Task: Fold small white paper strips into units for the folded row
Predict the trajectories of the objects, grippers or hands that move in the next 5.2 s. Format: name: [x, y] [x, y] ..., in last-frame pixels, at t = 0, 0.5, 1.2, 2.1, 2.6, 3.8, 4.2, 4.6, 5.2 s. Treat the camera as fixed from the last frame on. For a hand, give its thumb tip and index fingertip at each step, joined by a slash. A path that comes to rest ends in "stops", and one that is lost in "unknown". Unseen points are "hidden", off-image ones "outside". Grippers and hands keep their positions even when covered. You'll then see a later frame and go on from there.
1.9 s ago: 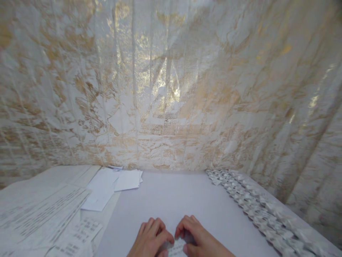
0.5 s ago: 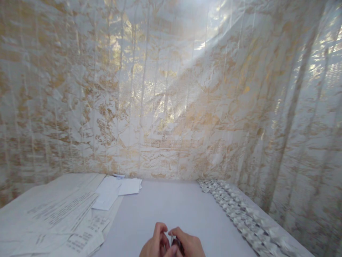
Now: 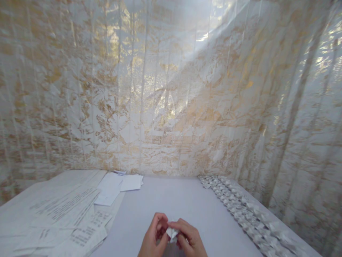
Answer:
small folded white paper unit: [172, 233] [172, 233] [172, 231] [171, 227] [175, 233] [170, 233] [171, 231] [171, 238] [172, 225]
left hand: [171, 230]/[167, 226] [169, 233]/[170, 236] [173, 229]/[168, 235] [174, 231]/[170, 232] [170, 226]/[173, 226] [173, 230]/[168, 236] [175, 231]/[171, 236] [172, 227]/[168, 240] [169, 223]/[168, 225]
right hand: [175, 237]/[165, 233] [174, 230]/[170, 227] [174, 231]/[173, 237] [176, 238]/[172, 239] [179, 233]/[177, 233] [174, 239]/[172, 242] [173, 231]/[175, 240] [173, 229]/[176, 239] [176, 230]/[173, 223]

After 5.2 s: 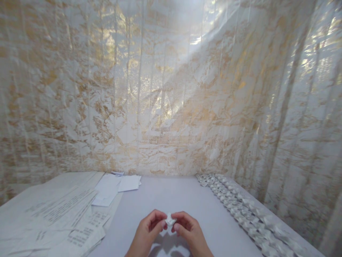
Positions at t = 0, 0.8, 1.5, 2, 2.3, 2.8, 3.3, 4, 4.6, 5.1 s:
small folded white paper unit: [170, 222] [171, 226] [170, 230] [169, 229] [168, 230] [171, 225] [168, 232] [171, 227] stops
left hand: [166, 219]/[166, 222] [170, 226]/[167, 229] [170, 226]/[163, 231] [169, 227]/[161, 229] [168, 227]/[163, 231] [171, 223]/[171, 230] [167, 221]/[165, 232] [175, 229]/[168, 242] [172, 225]/[166, 243] [170, 221]/[165, 237]
right hand: [173, 226]/[170, 220] [173, 227]/[173, 232] [172, 226]/[176, 227] [172, 227]/[172, 223] [171, 228]/[170, 236] [170, 230]/[172, 230] [174, 237]/[166, 229] [170, 228]/[173, 226] [173, 225]/[170, 222] [174, 224]/[170, 223]

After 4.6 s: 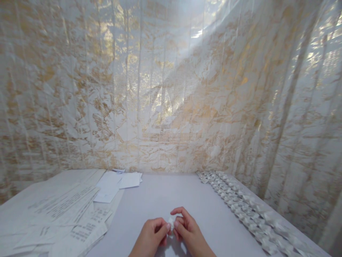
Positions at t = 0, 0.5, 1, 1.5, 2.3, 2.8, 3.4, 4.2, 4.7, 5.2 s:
small folded white paper unit: [171, 224] [171, 224] [167, 230] [171, 225] [170, 224] [170, 224] [170, 224] [172, 224] [170, 219] [171, 222]
left hand: [173, 221]/[168, 238] [172, 217]/[166, 233] [171, 224]/[161, 237] [172, 222]/[169, 226] [170, 220]/[167, 229] [171, 221]/[170, 227] [172, 223]/[169, 229] [171, 223]/[171, 227] [170, 219]/[168, 225] [172, 220]/[169, 229]
right hand: [174, 222]/[171, 218] [175, 220]/[171, 219] [168, 236]/[167, 232] [168, 226]/[171, 224] [167, 228]/[166, 225] [168, 230]/[164, 218] [168, 231]/[163, 215] [172, 225]/[164, 217] [174, 224]/[168, 209] [170, 223]/[171, 228]

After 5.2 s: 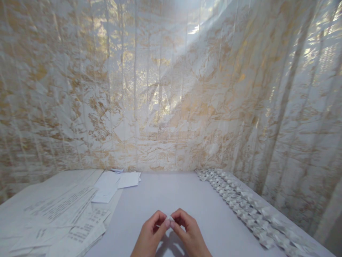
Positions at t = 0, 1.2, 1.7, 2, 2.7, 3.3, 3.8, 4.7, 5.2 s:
small folded white paper unit: [170, 220] [170, 226] [174, 228] [173, 228] [172, 225] [170, 222] [169, 220] [168, 226] [170, 223]
left hand: [170, 218]/[168, 227] [173, 231]/[170, 238] [175, 233]/[171, 239] [174, 229]/[171, 240] [169, 230]/[170, 227] [169, 221]/[166, 224] [169, 220]/[163, 225] [169, 217]/[164, 231] [172, 220]/[166, 234]
right hand: [169, 221]/[170, 226] [170, 217]/[170, 228] [171, 218]/[175, 227] [170, 218]/[172, 224] [172, 214]/[172, 219] [169, 222]/[172, 220] [167, 222]/[171, 221] [169, 228]/[167, 229] [170, 221]/[171, 223]

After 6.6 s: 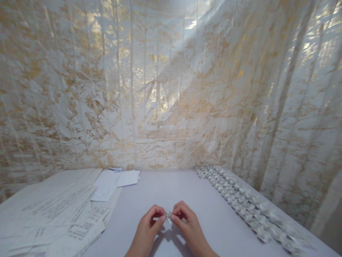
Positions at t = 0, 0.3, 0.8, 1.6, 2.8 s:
small folded white paper unit: [168, 216] [168, 214] [170, 217] [169, 218] [166, 223]
left hand: [167, 216]/[166, 220] [165, 212]/[164, 217] [164, 215]/[163, 219] [165, 214]/[165, 226] [161, 222]/[165, 218]
right hand: [170, 215]/[173, 222] [173, 211]/[175, 216] [166, 219]/[168, 221] [167, 215]/[170, 224] [173, 229]/[167, 218]

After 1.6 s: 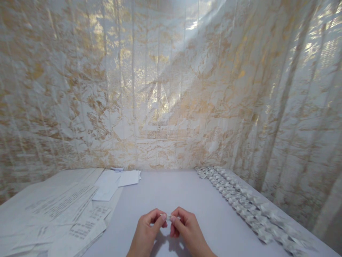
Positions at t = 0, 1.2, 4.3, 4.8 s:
printed white paper strip: [85, 228] [85, 228] [85, 228] [100, 227]
left hand: [166, 214]/[166, 226] [162, 222]/[166, 218] unknown
right hand: [168, 215]/[170, 224] [174, 229]/[168, 218] [191, 202]/[188, 203] [183, 232]/[177, 231]

